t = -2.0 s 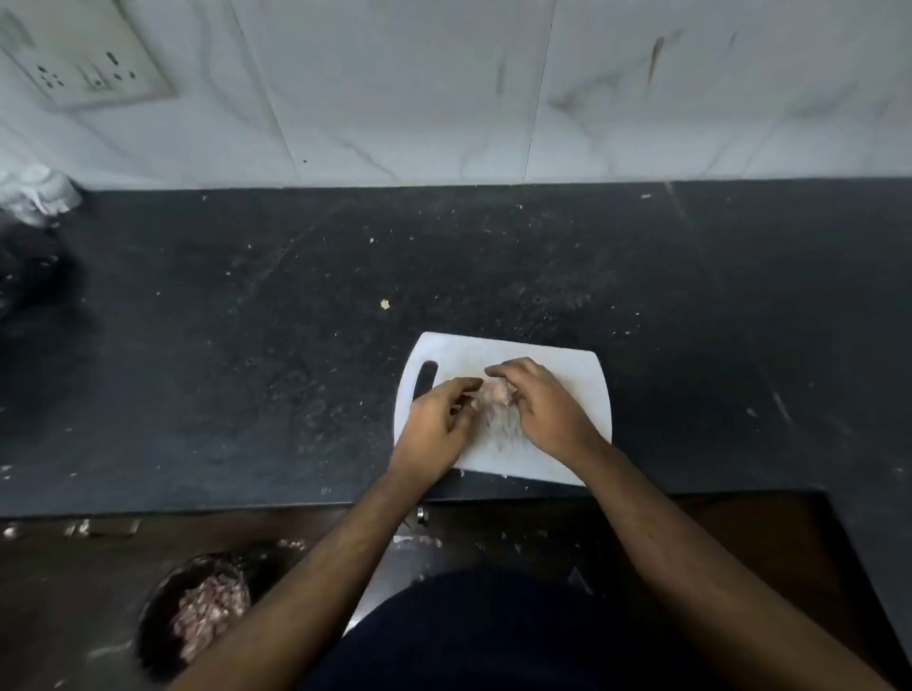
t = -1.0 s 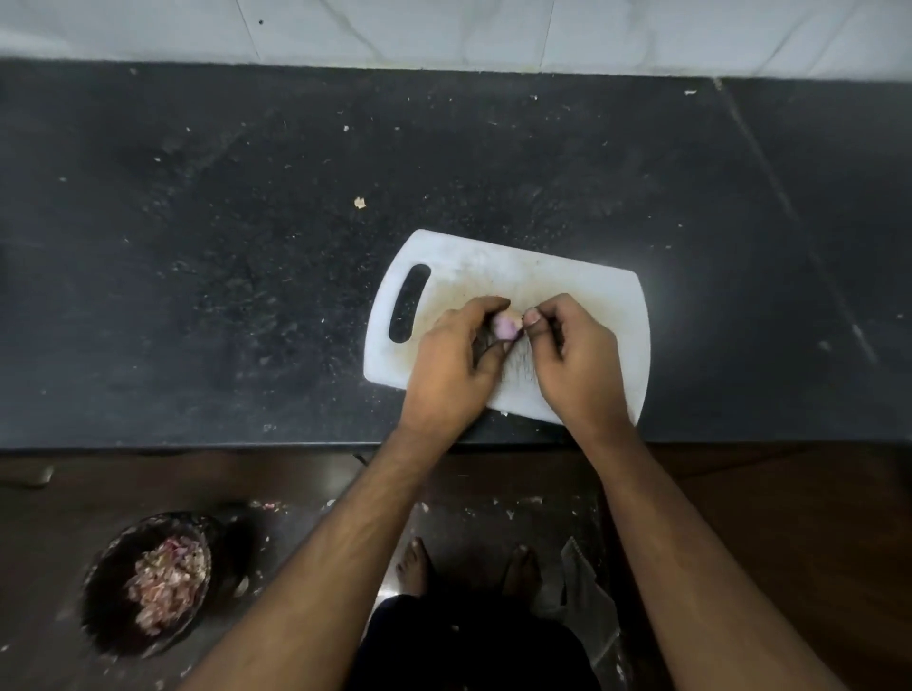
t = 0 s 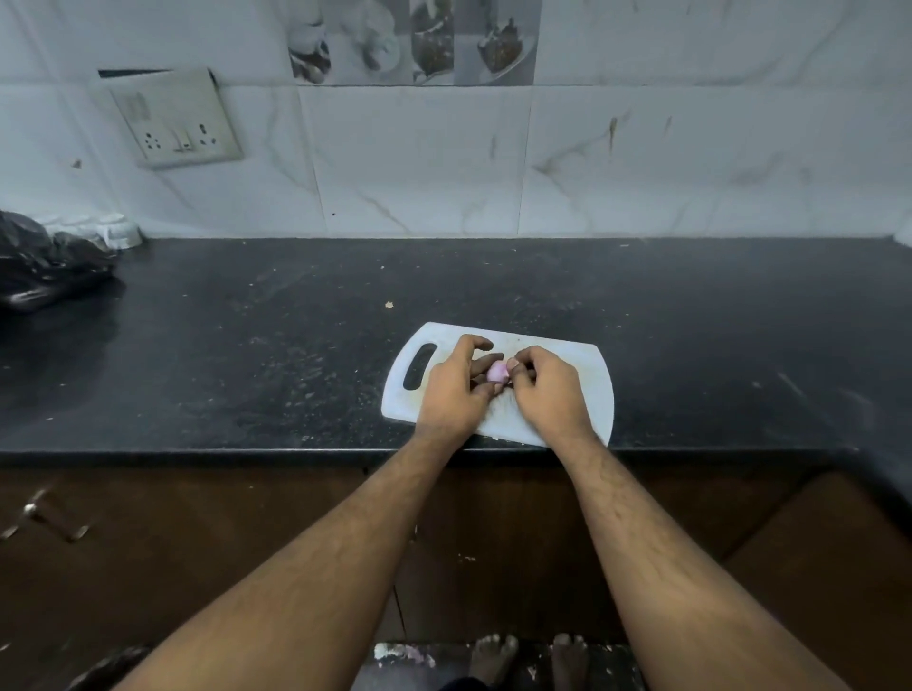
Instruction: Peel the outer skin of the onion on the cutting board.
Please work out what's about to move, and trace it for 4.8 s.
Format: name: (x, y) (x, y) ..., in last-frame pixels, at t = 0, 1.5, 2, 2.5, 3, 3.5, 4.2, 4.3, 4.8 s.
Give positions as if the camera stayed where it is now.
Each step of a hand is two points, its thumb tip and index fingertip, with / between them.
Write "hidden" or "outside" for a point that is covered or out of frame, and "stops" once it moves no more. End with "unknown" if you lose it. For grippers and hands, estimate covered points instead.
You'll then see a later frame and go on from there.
left hand: (502, 380)/(488, 349) (494, 382)/(501, 359) (497, 375)/(497, 358) (501, 375)/(499, 362) (499, 377)/(499, 348) (504, 373)/(499, 353) (486, 375)/(498, 349) (479, 374)/(494, 347) (498, 373)/(491, 361)
right hand: (518, 361)/(514, 362) (530, 352)/(527, 361) (544, 350)/(540, 355) (556, 365)/(538, 351) (510, 361)/(509, 357) (520, 356)/(510, 356) (532, 364)/(527, 360) (536, 364)/(524, 353) (506, 358)/(508, 366)

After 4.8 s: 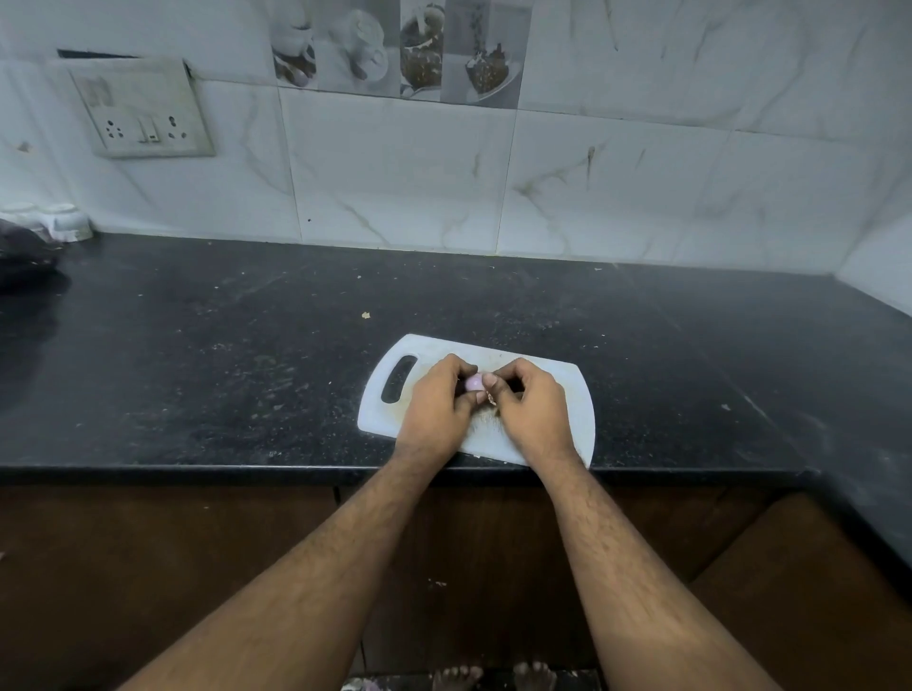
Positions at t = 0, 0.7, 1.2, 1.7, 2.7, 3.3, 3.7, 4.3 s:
right hand: (489, 373)/(490, 382) (506, 365)/(498, 359) (491, 369)/(491, 377) (498, 372)/(491, 378) (484, 377)/(490, 378) (494, 375)/(485, 386) (498, 368)/(489, 381) (515, 381)/(495, 365)

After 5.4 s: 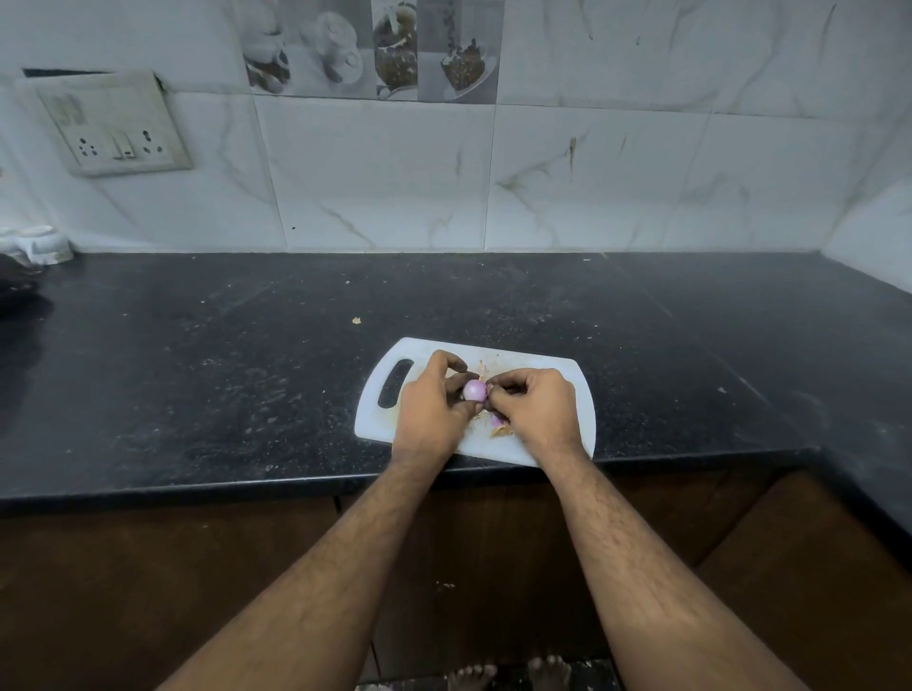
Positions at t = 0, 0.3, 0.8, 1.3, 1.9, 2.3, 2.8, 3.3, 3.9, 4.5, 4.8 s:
left hand: (482, 396)/(463, 370) (482, 399)/(467, 373) (484, 396)/(462, 371) (468, 391)/(455, 360) (477, 391)/(455, 364) (473, 392)/(462, 376) (477, 391)/(469, 363) (481, 400)/(470, 374) (488, 406)/(475, 390) (482, 392)/(471, 374) (480, 386)/(472, 366)
right hand: (489, 387)/(489, 385) (491, 387)/(491, 387) (514, 378)/(505, 386) (488, 369)/(484, 374) (509, 371)/(494, 369) (486, 381)/(488, 365) (474, 402)/(473, 377) (477, 378)/(481, 381) (483, 377)/(481, 385) (513, 381)/(502, 361) (493, 370)/(485, 368)

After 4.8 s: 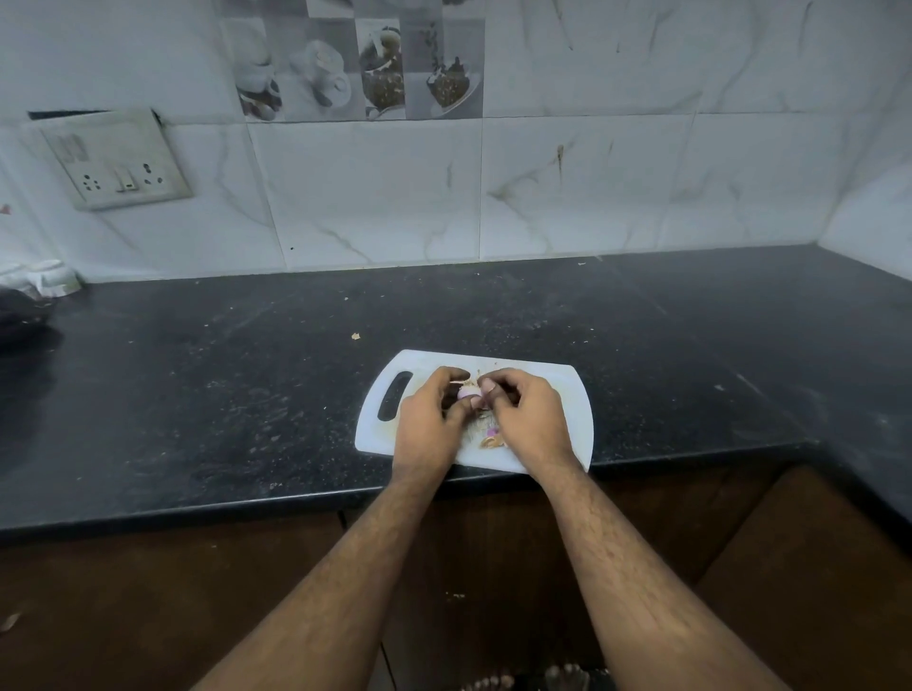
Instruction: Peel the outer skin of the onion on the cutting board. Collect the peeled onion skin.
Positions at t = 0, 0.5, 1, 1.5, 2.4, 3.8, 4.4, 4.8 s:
small pink onion: (469, 393) (472, 395) (468, 398) (472, 402) (469, 398) (464, 398) (524, 369) (514, 371)
left hand: (477, 395)/(468, 376) (480, 408)/(475, 376) (477, 408)/(462, 382) (482, 407)/(462, 372) (475, 408)/(456, 375) (474, 402)/(453, 370) (501, 399)/(451, 364) (479, 389)/(447, 384)
right hand: (489, 379)/(481, 377) (486, 382)/(477, 384) (489, 385)/(482, 389) (476, 387)/(468, 386) (493, 376)/(483, 375) (469, 383)/(467, 378) (532, 366)/(523, 350) (537, 366)/(515, 338)

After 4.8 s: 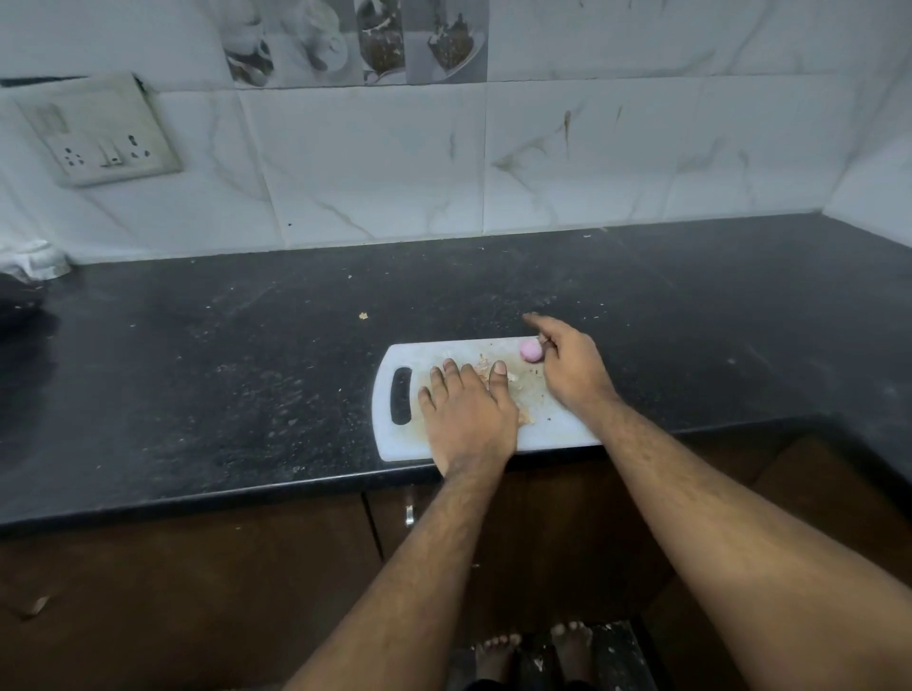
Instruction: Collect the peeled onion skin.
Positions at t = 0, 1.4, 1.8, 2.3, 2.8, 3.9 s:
onion skin scraps: (513, 392) (516, 400) (505, 408) (505, 408) hidden (465, 413)
left hand: (496, 369)/(461, 364) (496, 362)/(526, 378) (442, 339)/(462, 345) (442, 342)/(469, 353) (426, 339)/(461, 344) (406, 334)/(450, 338)
right hand: (552, 344)/(529, 316) (489, 417)/(509, 346) (558, 351)/(544, 356) (517, 353)/(497, 351) (463, 362)/(457, 373) (471, 430)/(487, 386)

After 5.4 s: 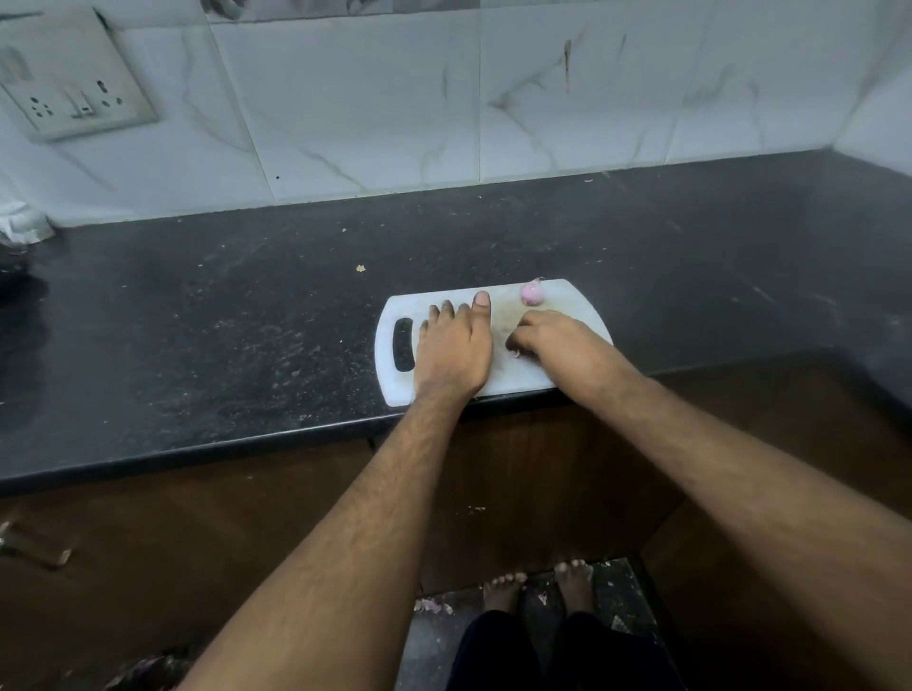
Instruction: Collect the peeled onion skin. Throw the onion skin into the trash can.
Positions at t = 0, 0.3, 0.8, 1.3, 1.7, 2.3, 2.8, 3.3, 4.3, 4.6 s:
onion skin scraps: (516, 346) (543, 320) (552, 309) (548, 312) (560, 302) (561, 303) (556, 307) (546, 313) (402, 490) (217, 690)
left hand: (479, 301)/(470, 311) (499, 330)/(477, 315) (548, 343)/(550, 339) (509, 345)/(471, 316) (537, 323)/(499, 306) (526, 303)/(493, 314) (543, 349)/(522, 314) (523, 313)/(499, 317) (326, 481)/(339, 496) (168, 627)/(178, 642)
right hand: (522, 352)/(512, 355) (539, 320)/(533, 308) (545, 310)/(542, 298) (542, 313)/(537, 300) (551, 305)/(551, 293) (552, 305)/(555, 293) (551, 306)/(548, 296) (544, 310)/(538, 298) (406, 482)/(402, 466) (262, 630)/(218, 645)

